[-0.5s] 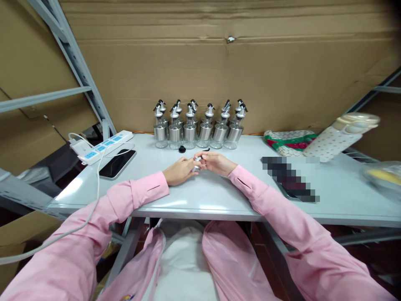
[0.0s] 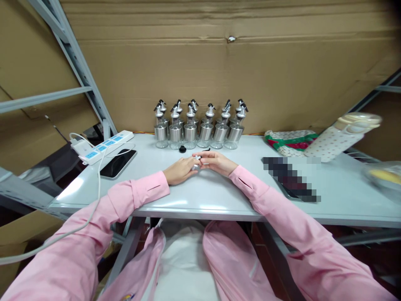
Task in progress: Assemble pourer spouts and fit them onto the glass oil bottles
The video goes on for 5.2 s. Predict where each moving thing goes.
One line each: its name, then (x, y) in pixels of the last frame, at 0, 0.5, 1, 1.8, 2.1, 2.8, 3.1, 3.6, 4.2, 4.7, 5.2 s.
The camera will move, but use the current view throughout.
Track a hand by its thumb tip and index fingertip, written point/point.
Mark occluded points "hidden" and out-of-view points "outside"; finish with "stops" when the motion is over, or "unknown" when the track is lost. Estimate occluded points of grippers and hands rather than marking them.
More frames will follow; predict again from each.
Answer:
silver pourer spout: (198, 159) (203, 152) (203, 152) (204, 150) (202, 152) (200, 156) (200, 156) (200, 159) (198, 165) stops
black round stopper cap: (182, 150) (182, 150) (183, 152) (190, 158) (193, 159) (193, 160) (195, 158) (196, 162) (196, 169) stops
left hand: (197, 172)/(201, 167) (185, 156)/(184, 144) (182, 156)/(186, 150) (189, 162)/(194, 149) (191, 164)/(196, 150) (191, 164)/(196, 149) (193, 164)/(195, 149) (197, 172)/(200, 157) (198, 177)/(201, 166) stops
right hand: (200, 161)/(194, 156) (205, 149)/(204, 149) (205, 149)/(203, 149) (206, 148)/(206, 147) (205, 151)/(205, 150) (203, 154)/(202, 152) (202, 155)/(201, 153) (201, 157)/(198, 157) stops

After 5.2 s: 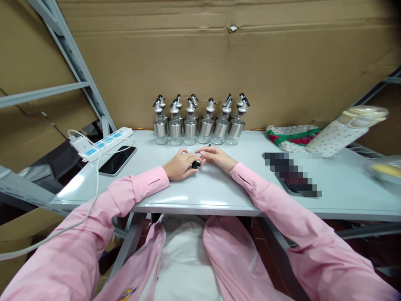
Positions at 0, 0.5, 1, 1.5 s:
black round stopper cap: (195, 165) (196, 165) (193, 157) (195, 156)
left hand: (199, 171)/(200, 163) (199, 170)/(200, 163) (196, 163)/(195, 154) (194, 162)/(198, 152)
right hand: (199, 154)/(196, 153) (200, 153)/(196, 155) (196, 160)/(197, 154) (196, 162)/(196, 154)

